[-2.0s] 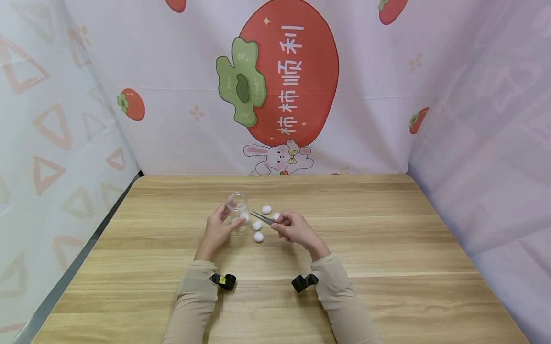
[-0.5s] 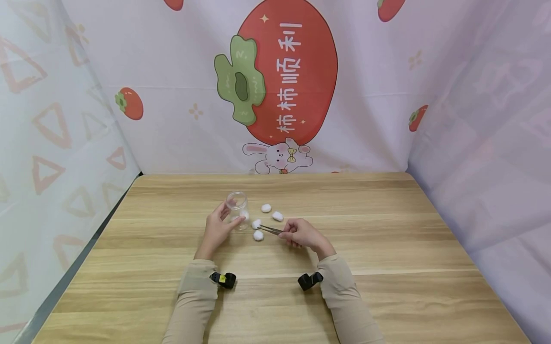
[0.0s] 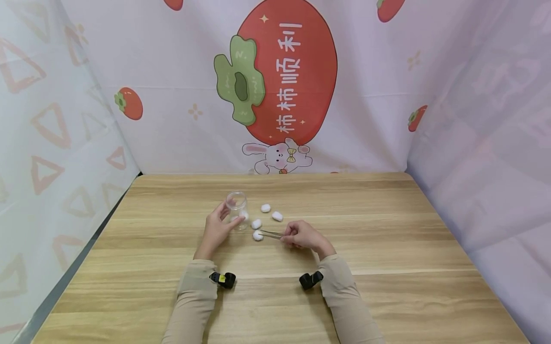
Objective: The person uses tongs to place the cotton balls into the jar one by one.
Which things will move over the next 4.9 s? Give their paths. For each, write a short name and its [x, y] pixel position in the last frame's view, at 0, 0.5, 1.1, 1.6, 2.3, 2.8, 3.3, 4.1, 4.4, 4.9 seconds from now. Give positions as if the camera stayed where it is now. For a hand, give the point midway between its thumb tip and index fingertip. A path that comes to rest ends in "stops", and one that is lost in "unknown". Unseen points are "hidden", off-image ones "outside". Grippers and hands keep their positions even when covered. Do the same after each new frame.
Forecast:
metal tweezers: [273, 234] [273, 232] [272, 233] [272, 236] [272, 236] [274, 232] [276, 228] [275, 221] [275, 219] [273, 213]
white cotton ball: [257, 235] [257, 235] [257, 235] [257, 237] [257, 236] [259, 233] [262, 227] [261, 220] [260, 216] [258, 210]
right hand: [283, 241] [280, 238] [277, 238] [277, 242] [280, 242] [282, 239] [285, 235] [284, 230] [283, 227] [283, 222]

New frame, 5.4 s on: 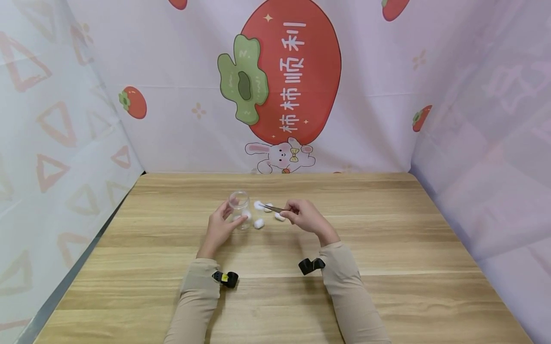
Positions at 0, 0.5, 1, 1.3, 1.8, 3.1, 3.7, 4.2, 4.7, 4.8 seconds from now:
metal tweezers: [274, 208] [270, 203] [263, 201] [260, 201] [257, 202] [264, 201] [268, 206] [271, 213] [272, 221] [273, 222]
white cotton ball: [258, 205] [253, 200] [247, 198] [243, 197] [240, 198] hidden hidden hidden hidden hidden
right hand: [283, 217] [279, 212] [270, 209] [266, 209] [262, 210] [269, 212] [275, 217] [276, 223] [277, 231] [278, 232]

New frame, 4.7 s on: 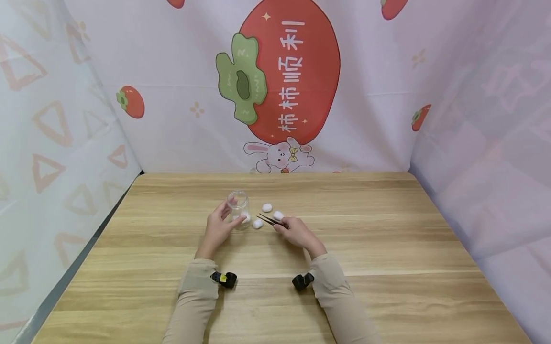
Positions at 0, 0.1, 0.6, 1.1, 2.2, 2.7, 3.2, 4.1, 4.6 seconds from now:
metal tweezers: [271, 221] [272, 222] [272, 224] [271, 226] [270, 228] [271, 227] [274, 223] [282, 208] [281, 206]
white cotton ball: [257, 224] [257, 224] [257, 224] [257, 224] [256, 224] [257, 223] [259, 219] [266, 201] [265, 197]
right hand: [276, 231] [277, 232] [279, 236] [278, 237] [275, 237] [276, 237] [277, 232] [287, 220] [286, 218]

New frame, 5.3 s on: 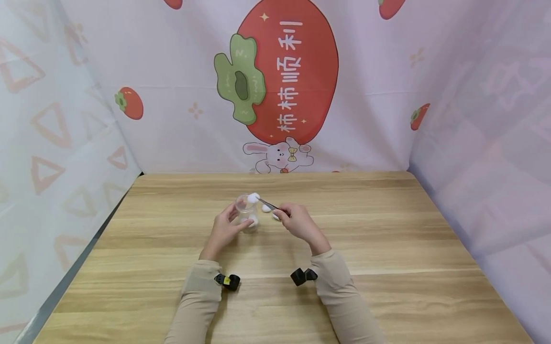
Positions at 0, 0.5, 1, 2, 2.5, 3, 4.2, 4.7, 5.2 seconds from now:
white cotton ball: [253, 198] [250, 198] [247, 200] [248, 216] [248, 216] [248, 216] hidden hidden hidden
right hand: [274, 216] [271, 216] [270, 218] [269, 219] [269, 220] [271, 219] [279, 220] [283, 221] [286, 222]

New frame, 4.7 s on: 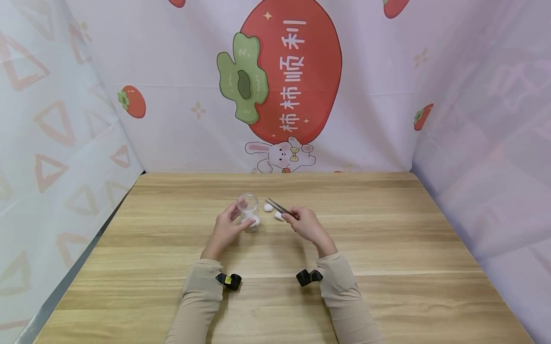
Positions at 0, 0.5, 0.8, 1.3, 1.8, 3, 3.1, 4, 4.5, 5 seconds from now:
metal tweezers: [279, 207] [282, 209] [283, 210] [288, 211] [290, 214] [291, 219] stops
right hand: [285, 220] [288, 221] [289, 222] [293, 223] [295, 225] [297, 230] stops

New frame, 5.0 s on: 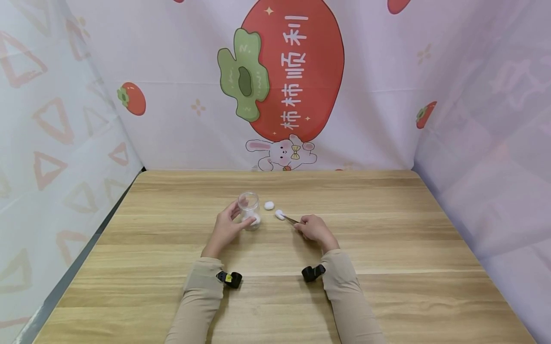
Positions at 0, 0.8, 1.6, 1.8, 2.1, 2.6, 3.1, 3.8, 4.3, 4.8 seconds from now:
metal tweezers: [292, 220] [293, 212] [291, 209] [291, 209] [290, 207] [289, 204] [285, 202] [277, 201] [271, 201] [267, 202]
white cotton ball: [280, 214] [281, 203] [278, 200] [277, 199] [277, 198] [274, 194] [270, 192] [261, 192] [255, 193] [251, 193]
right hand: [299, 230] [297, 224] [297, 221] [297, 220] [298, 220] [297, 216] [293, 214] [285, 213] [279, 213] [275, 214]

